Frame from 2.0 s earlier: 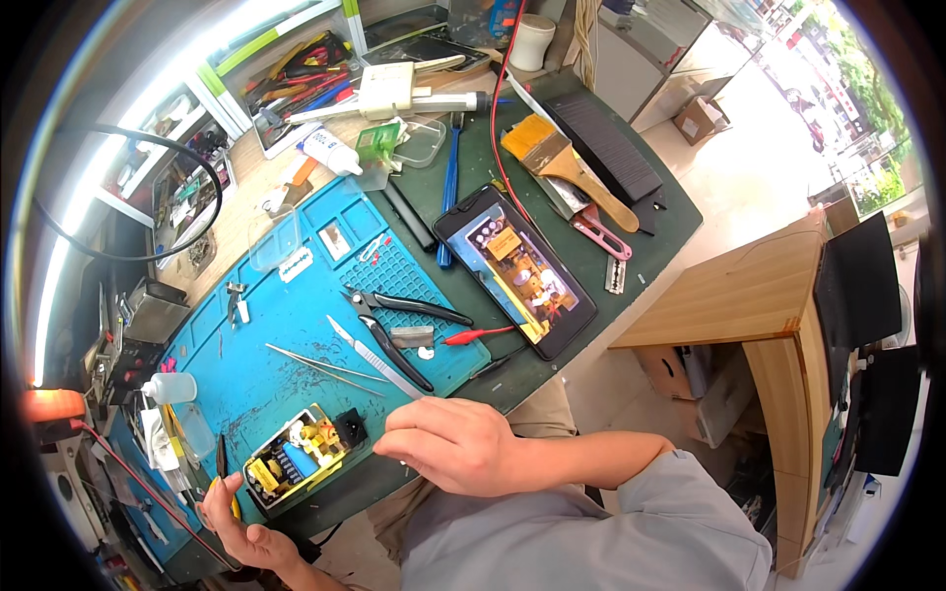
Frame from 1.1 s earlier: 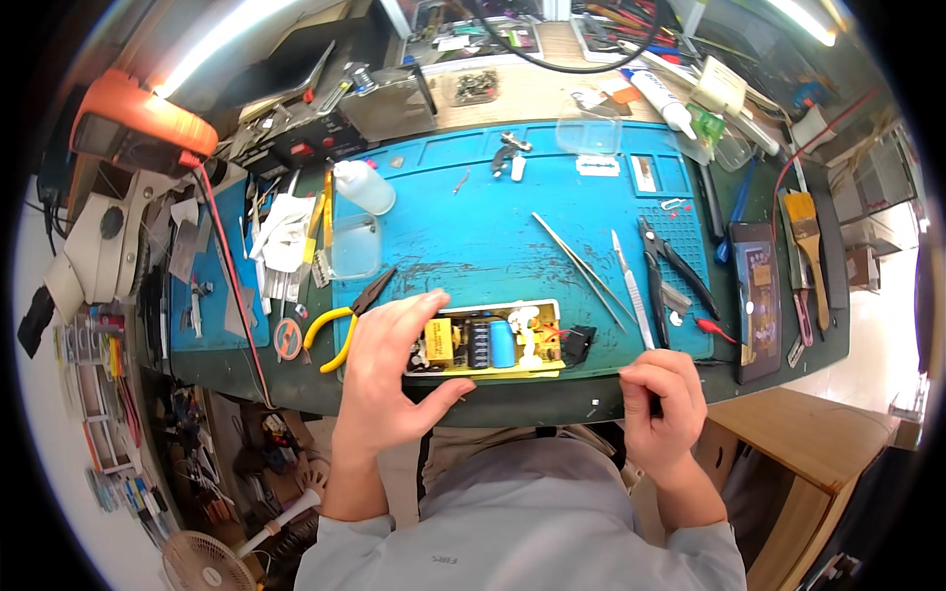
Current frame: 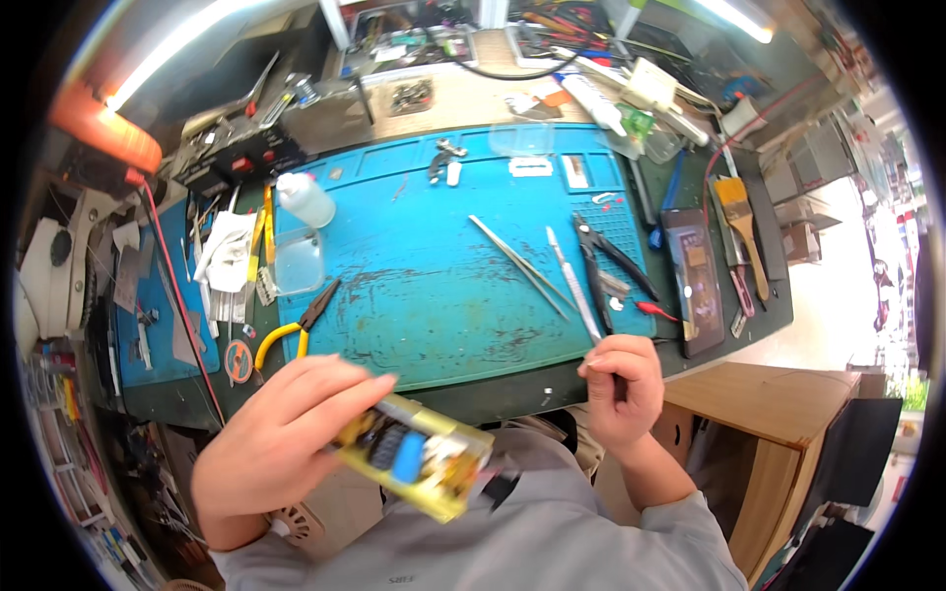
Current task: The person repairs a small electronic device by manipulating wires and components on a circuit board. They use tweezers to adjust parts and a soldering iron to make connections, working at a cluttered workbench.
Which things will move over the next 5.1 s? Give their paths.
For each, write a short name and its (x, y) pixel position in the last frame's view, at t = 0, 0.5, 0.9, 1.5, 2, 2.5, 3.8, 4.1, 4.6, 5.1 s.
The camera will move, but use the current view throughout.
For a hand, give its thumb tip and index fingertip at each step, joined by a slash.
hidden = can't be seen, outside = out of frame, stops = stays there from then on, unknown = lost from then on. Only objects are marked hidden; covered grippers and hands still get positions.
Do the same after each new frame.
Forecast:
power supply circuit board: (402, 448) (472, 362) (479, 339) (470, 345) stops
metal tweezers with yellow label: (520, 262) (520, 262) (520, 262) (520, 262) (520, 262) (520, 262) (546, 226) (514, 224) (496, 257) (485, 283)
left hand: (325, 449)/(376, 387) (425, 346)/(464, 323) (429, 320)/(481, 297) (408, 354)/(396, 270) (474, 346)/(485, 307) (439, 292)/(439, 269) (424, 275)/(430, 264) (378, 266)/(381, 262) (337, 267)/(326, 259) (318, 274)/(309, 261)
right hand: (583, 362)/(592, 361) (572, 369)/(583, 366) (564, 376)/(578, 369) (590, 370)/(595, 360) (502, 328)/(502, 271) (531, 288)/(534, 253) (528, 235)/(504, 225) (490, 236)/(470, 225) (483, 267)/(478, 242) (481, 292)/(486, 276)

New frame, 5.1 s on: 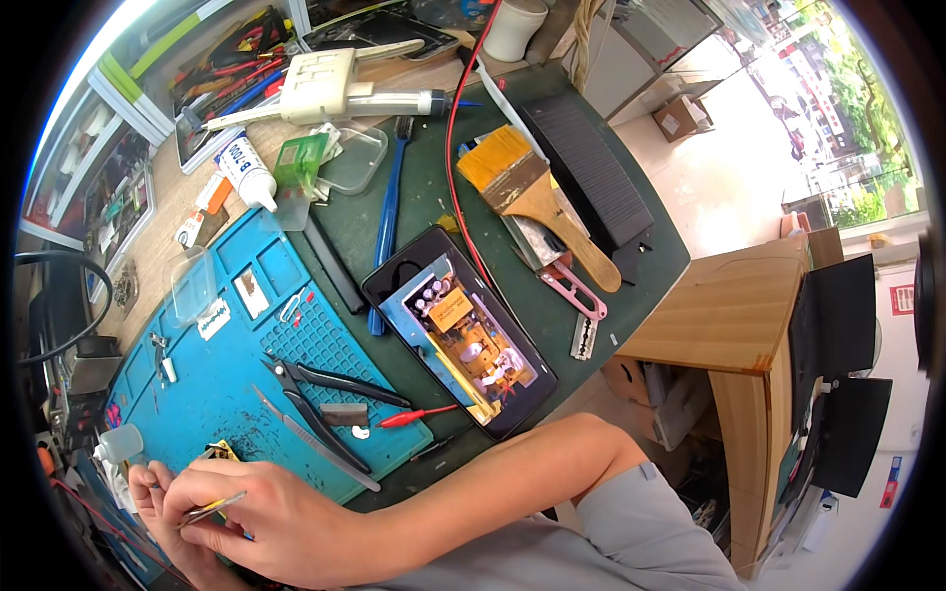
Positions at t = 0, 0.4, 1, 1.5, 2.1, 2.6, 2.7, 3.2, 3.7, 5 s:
metal tweezers with yellow label: (208, 510) (216, 479) (230, 400) (234, 416) (209, 424) (200, 432) (200, 431) (203, 435) (207, 447) (235, 405)
tiny blue electronic component: hidden hidden (186, 458) (195, 462) (178, 466) (180, 471) (180, 472) (182, 476) (187, 474) (204, 464)
left hand: (160, 492)/(153, 480) (165, 483)/(160, 476) (178, 470)/(182, 447) (186, 476)/(191, 451) (172, 473)/(171, 458) (171, 475)/(176, 469) (173, 476)/(177, 468) (178, 478)/(183, 469) (184, 475)/(185, 472) (212, 476)/(209, 460)
right hand: (198, 536)/(194, 522) (190, 514)/(177, 494) (190, 448)/(186, 419) (200, 460)/(197, 438) (192, 469)/(190, 460) (188, 476)/(189, 467) (188, 476)/(189, 467) (196, 478)/(194, 472) (198, 482)/(196, 475) (212, 440)/(210, 425)

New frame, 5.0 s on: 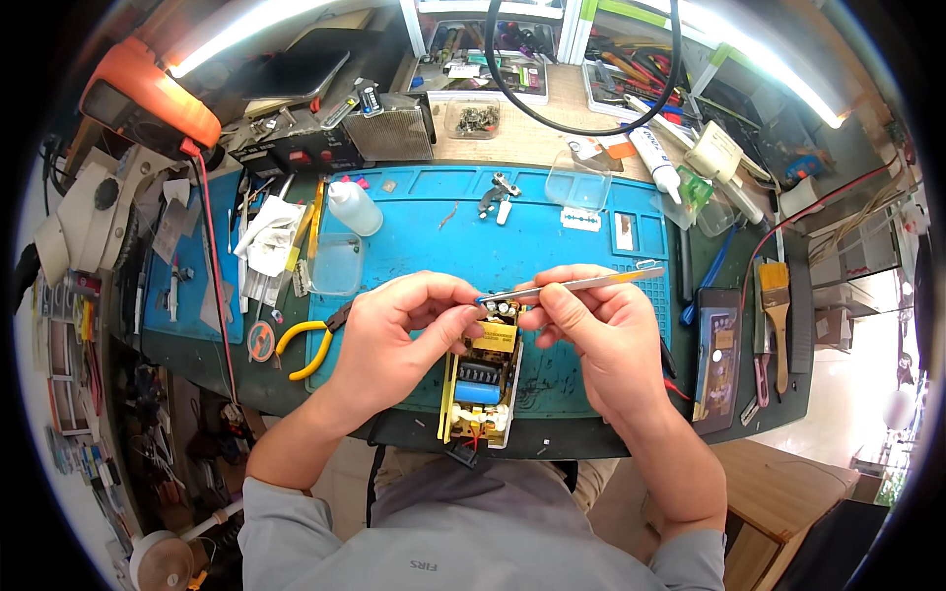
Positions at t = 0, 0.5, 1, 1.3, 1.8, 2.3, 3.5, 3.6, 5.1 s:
metal tweezers with yellow label: (573, 285) (574, 286) (590, 373) (590, 377) (588, 380) (587, 390) (572, 410) stops
tiny blue electronic component: (480, 300) (483, 298) (490, 367) (499, 365) hidden hidden hidden hidden hidden
left hand: (467, 315)/(474, 301) (469, 321)/(474, 298) (470, 418)/(468, 394) (482, 434)/(479, 385) (483, 438)/(475, 388) (483, 437)/(475, 389) (484, 423)/(482, 373) (484, 422)/(483, 373) (486, 426)/(465, 365)
right hand: (549, 290)/(535, 279) (548, 290)/(537, 279) (539, 382)/(538, 364) (540, 384)/(539, 366) (539, 389)/(536, 367) (539, 392)/(534, 370) (542, 404)/(528, 372) (541, 403)/(528, 371) (541, 396)/(522, 375)

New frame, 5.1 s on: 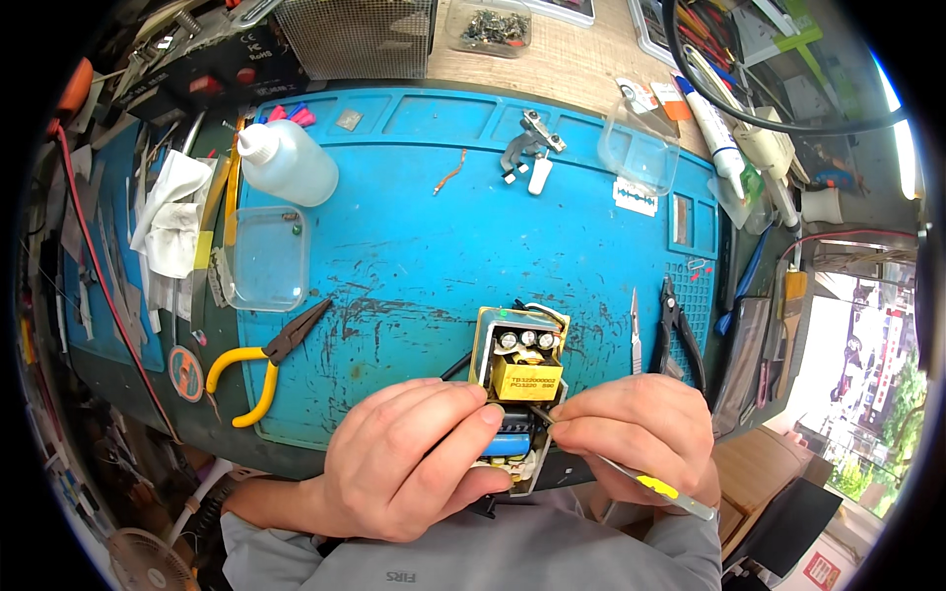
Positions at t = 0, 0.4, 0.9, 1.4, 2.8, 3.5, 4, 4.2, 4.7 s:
metal tweezers with yellow label: (622, 468) (645, 459) (632, 465) (634, 465) (636, 444) (626, 462) (619, 471) (628, 469) (624, 461)
left hand: (515, 485)/(483, 412) (511, 479)/(486, 411) (514, 488)/(487, 414) (510, 475)/(491, 411) (504, 465)/(488, 404) (506, 478)/(486, 409) unknown
right hand: (574, 432)/(564, 424) (579, 437)/(585, 426) (578, 435)/(567, 426) (573, 436)/(568, 426) (567, 432)/(575, 411) (573, 444)/(567, 420) stops

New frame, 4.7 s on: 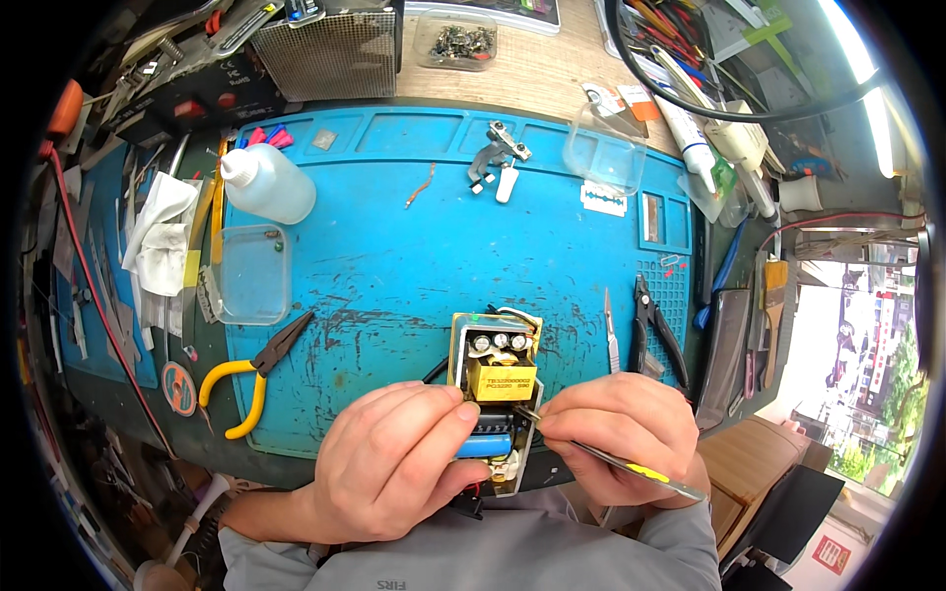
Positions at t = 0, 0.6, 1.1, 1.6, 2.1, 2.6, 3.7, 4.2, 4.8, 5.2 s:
power supply circuit board: (492, 408) (490, 407) (489, 408) (490, 409) (487, 408) (489, 412) (486, 411) (486, 411) (437, 431) (412, 415)
metal tweezers with yellow label: (606, 457) (597, 470) (561, 461) (577, 437) (564, 416) (583, 372) (566, 379) (661, 362) (682, 445) (640, 391)
tiny blue electronic component: hidden hidden hidden hidden hidden (460, 421) (445, 420) (552, 367) (582, 447) (506, 453)
right hand: (551, 431)/(551, 418) (545, 448)/(537, 424) (522, 449)/(505, 411) (519, 436)/(510, 412) (512, 416)/(501, 402) (559, 389)/(528, 363) (543, 398)/(514, 368) (644, 370)/(621, 340) (640, 448)/(650, 436) (556, 431)/(564, 419)

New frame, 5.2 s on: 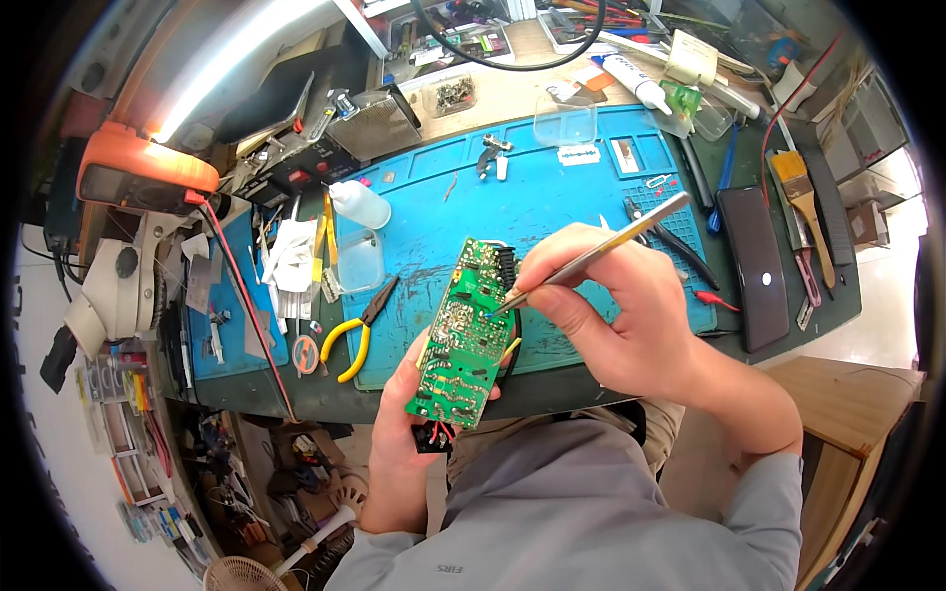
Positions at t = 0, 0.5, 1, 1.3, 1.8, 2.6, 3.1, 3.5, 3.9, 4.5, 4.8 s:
metal tweezers with yellow label: (594, 253) (580, 268) (584, 276) (582, 296) (579, 290) (584, 263) (564, 234) (565, 234) (566, 238) (572, 233) (577, 231)
tiny blue electronic component: (498, 310) (489, 326) (495, 336) hidden hidden (502, 332) (509, 325) (508, 325) (503, 337) (532, 305) (540, 298)
left hand: (396, 355)/(465, 317) (403, 363)/(478, 325) (419, 375)/(478, 325) (422, 381)/(480, 331) (426, 378)/(479, 331) (427, 376)/(477, 324) (417, 373)/(484, 324) (419, 373)/(484, 323) (422, 376)/(486, 323) (423, 373)/(487, 326) (428, 370)/(490, 325)
right hand: (537, 294)/(534, 279) (522, 310)/(525, 296) (530, 318)/(529, 307) (529, 327)/(529, 317) (523, 328)/(532, 313) (533, 312)/(531, 301) (544, 255)/(535, 263) (548, 255)/(532, 261) (547, 267)/(527, 271) (578, 230)/(549, 247) (586, 225)/(562, 232)

